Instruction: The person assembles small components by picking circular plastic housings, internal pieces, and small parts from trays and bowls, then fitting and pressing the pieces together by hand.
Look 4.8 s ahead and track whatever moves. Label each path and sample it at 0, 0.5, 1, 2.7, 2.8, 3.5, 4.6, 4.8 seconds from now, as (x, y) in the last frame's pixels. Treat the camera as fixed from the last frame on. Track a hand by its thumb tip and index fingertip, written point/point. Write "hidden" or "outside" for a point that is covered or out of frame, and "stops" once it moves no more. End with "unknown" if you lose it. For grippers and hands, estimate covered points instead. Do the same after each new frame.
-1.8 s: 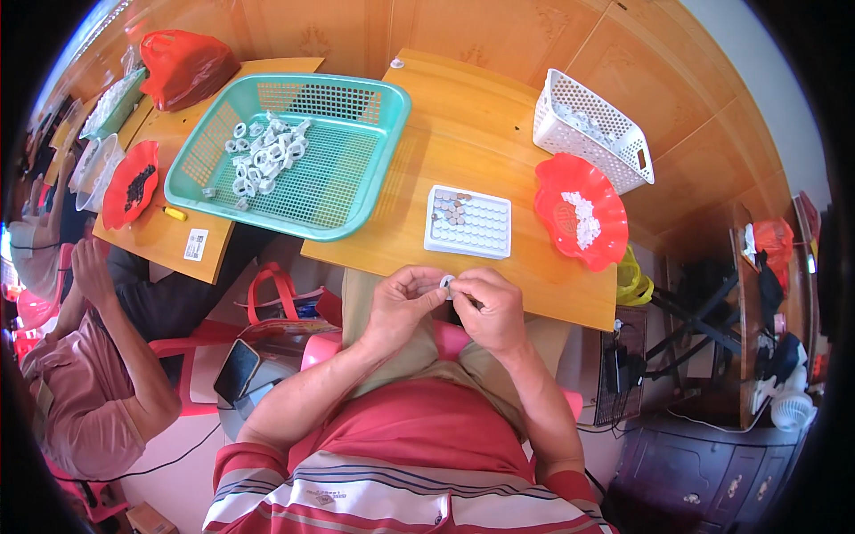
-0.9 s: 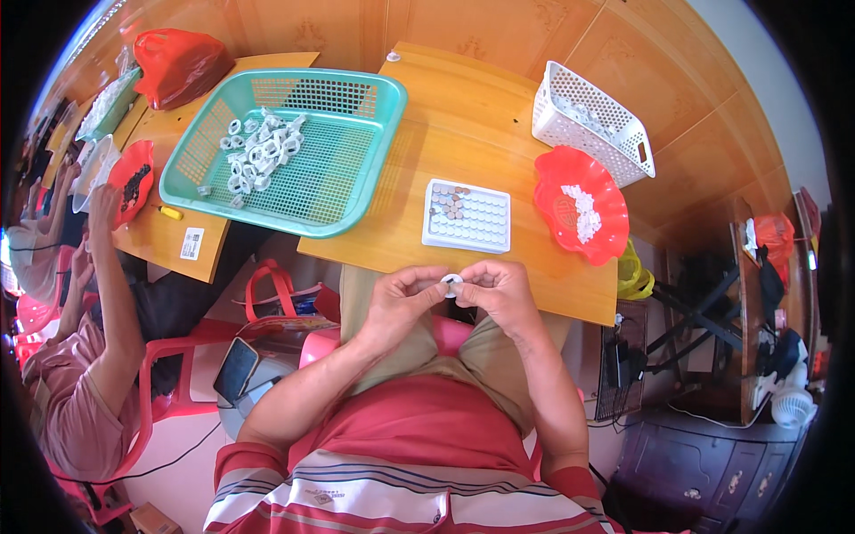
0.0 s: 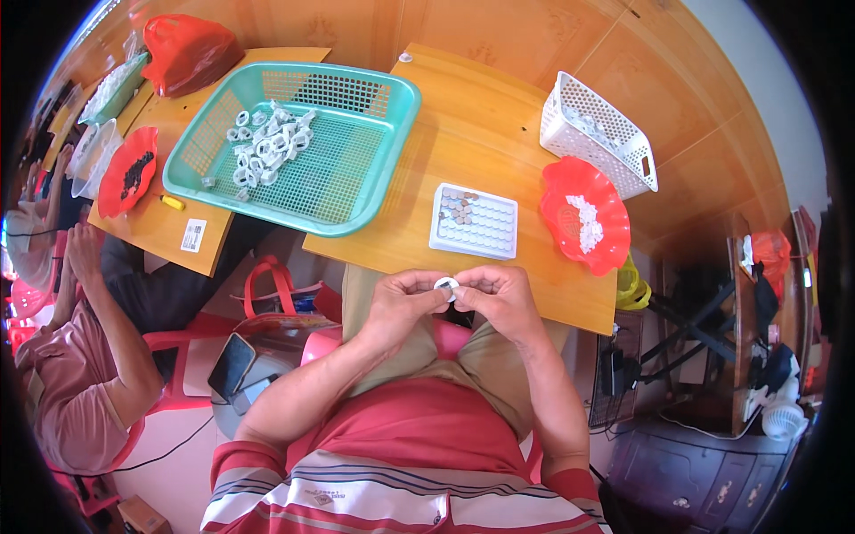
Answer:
right hand: (461, 288)/(453, 282) (486, 210)/(483, 201) (481, 199)/(481, 198) (455, 281)/(455, 273) (454, 281)/(455, 273) (456, 283)/(454, 276) stops

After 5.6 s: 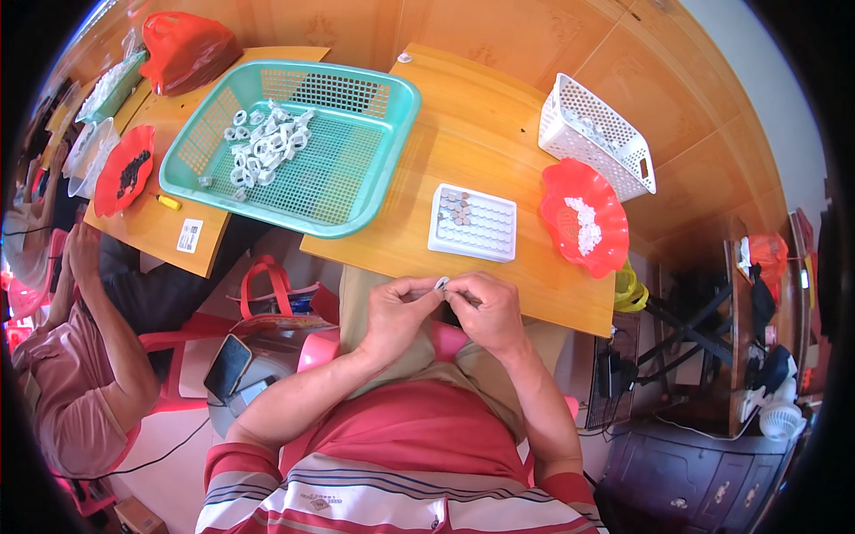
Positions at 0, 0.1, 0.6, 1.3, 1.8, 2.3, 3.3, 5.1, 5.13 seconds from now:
white round plastic housing: (441, 284) (442, 284) (440, 287) (440, 289) (446, 290) (449, 290) (449, 297) (445, 304) (444, 303)
right hand: (455, 291)/(454, 285) (453, 292)/(453, 285) (451, 292)/(452, 288) (452, 296)/(453, 292) (451, 293)/(453, 286) (454, 295)/(452, 287) (457, 301)/(452, 295) (568, 208)/(571, 216) (568, 209)/(571, 218)

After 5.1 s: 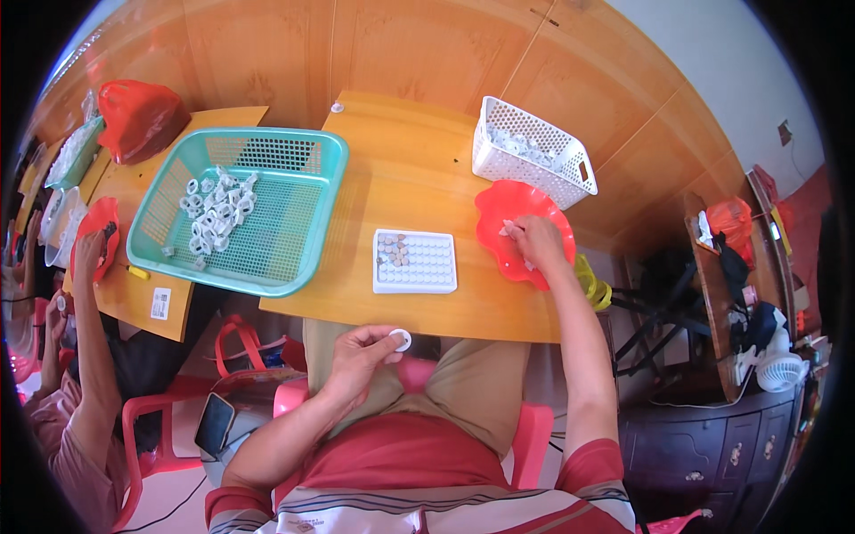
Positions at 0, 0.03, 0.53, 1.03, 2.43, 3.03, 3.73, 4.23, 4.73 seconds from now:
white round plastic housing: (399, 340) (399, 340) (401, 340) (403, 341) (406, 333) (406, 333) (408, 336) (406, 339) (431, 284)
small white plastic insert: hidden hidden (518, 231) (516, 237) (415, 335) (409, 336) hidden hidden hidden
right hand: (511, 228)/(516, 234) (511, 228)/(516, 236) (521, 228)/(520, 229) (519, 243)/(515, 239) (420, 335)/(417, 333) (416, 333)/(414, 331) (413, 335)/(414, 335) (414, 339)/(412, 338) (452, 328)/(448, 320)

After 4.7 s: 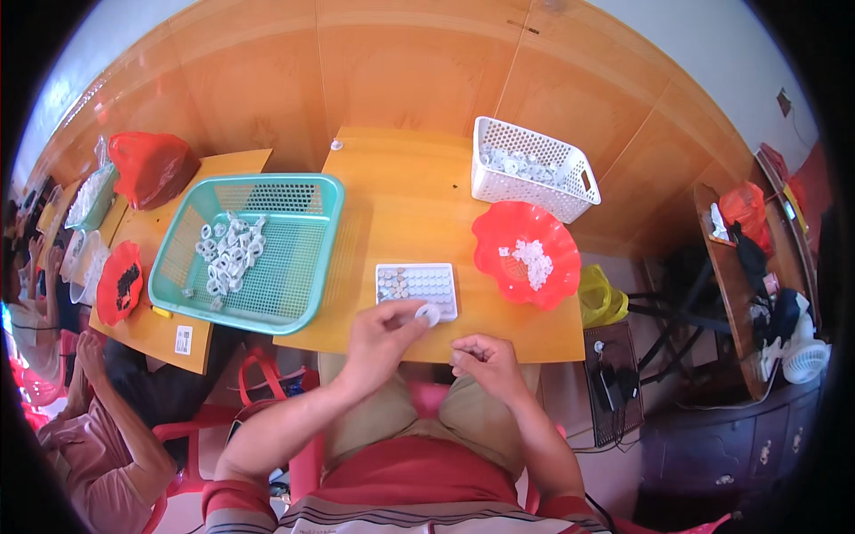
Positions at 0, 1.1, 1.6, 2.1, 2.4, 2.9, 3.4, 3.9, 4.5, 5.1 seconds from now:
white round plastic housing: hidden hidden hidden hidden (278, 238) (398, 324) (437, 350) (444, 359) (446, 361) (440, 365)
left hand: (426, 318)/(427, 307) (267, 232)/(264, 219) (264, 250)/(266, 237) (256, 242)/(257, 231) (279, 235)/(284, 224) (389, 318)/(392, 310) (424, 351)/(425, 341) (436, 362)/(442, 349) (437, 368)/(445, 356) (434, 367)/(439, 356)
right hand: (455, 355)/(451, 347) (440, 369)/(436, 365) (449, 372)/(444, 368) (454, 367)/(449, 363) (465, 359)/(461, 358) (440, 352)/(441, 339) (450, 350)/(444, 339) (458, 358)/(449, 350) (459, 356)/(452, 351) (514, 264)/(515, 258)

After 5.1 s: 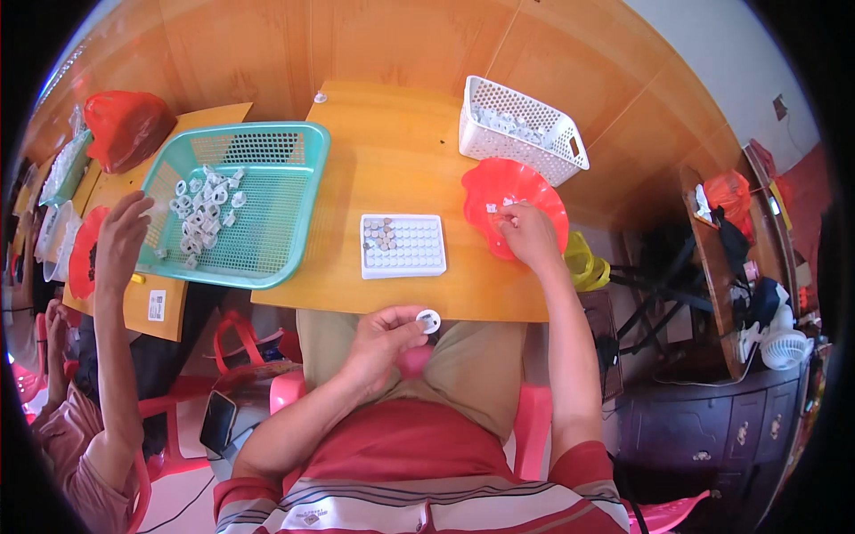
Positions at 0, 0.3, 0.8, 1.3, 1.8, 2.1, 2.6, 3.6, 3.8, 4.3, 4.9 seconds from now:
white round plastic housing: (427, 322) (426, 325) (428, 325) (427, 322) (427, 322) (425, 319) (418, 314) (410, 304) (409, 303) (403, 309) (416, 306)
left hand: (421, 323)/(426, 312) (421, 326)/(426, 316) (423, 325)/(427, 314) (422, 324)/(427, 313) (423, 322)/(427, 314) (421, 321)/(425, 312) (414, 315)/(417, 306) (406, 308)/(410, 298) stops
right hand: (501, 220)/(503, 214) (497, 214)/(498, 210) (434, 219)/(430, 210) (406, 224)/(392, 219) (401, 224)/(397, 223) (412, 224)/(403, 222) (419, 229)/(411, 225) (422, 307)/(419, 303) (421, 306)/(418, 303) (413, 312)/(409, 306) (422, 307)/(419, 301)

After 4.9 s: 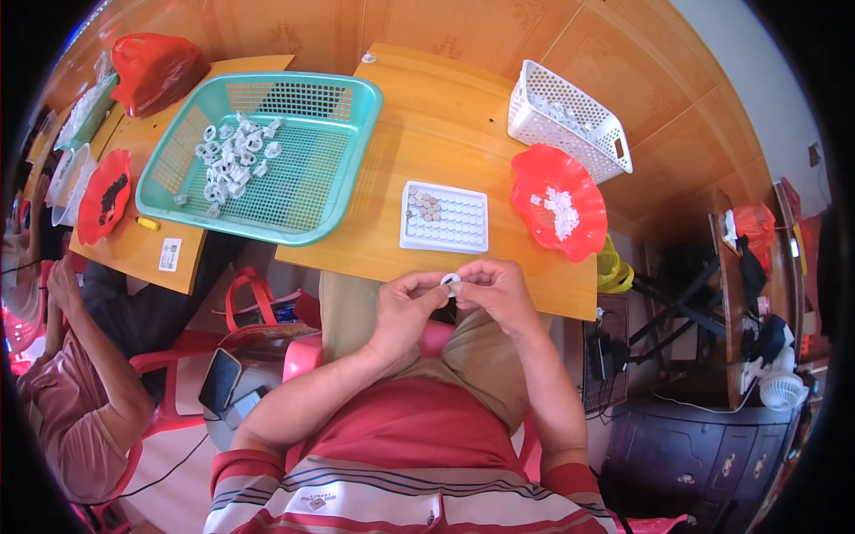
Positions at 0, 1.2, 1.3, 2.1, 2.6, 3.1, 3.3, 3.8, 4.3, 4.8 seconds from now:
white round plastic housing: (452, 283) (441, 278) (441, 278) (438, 274) stops
right hand: (458, 284)/(455, 278) (446, 218)/(448, 215) (448, 217)/(449, 214) (458, 224)/(454, 220) (453, 270)/(452, 266) (449, 275)/(447, 274) (448, 274)/(446, 273) (444, 278)/(440, 276) stops

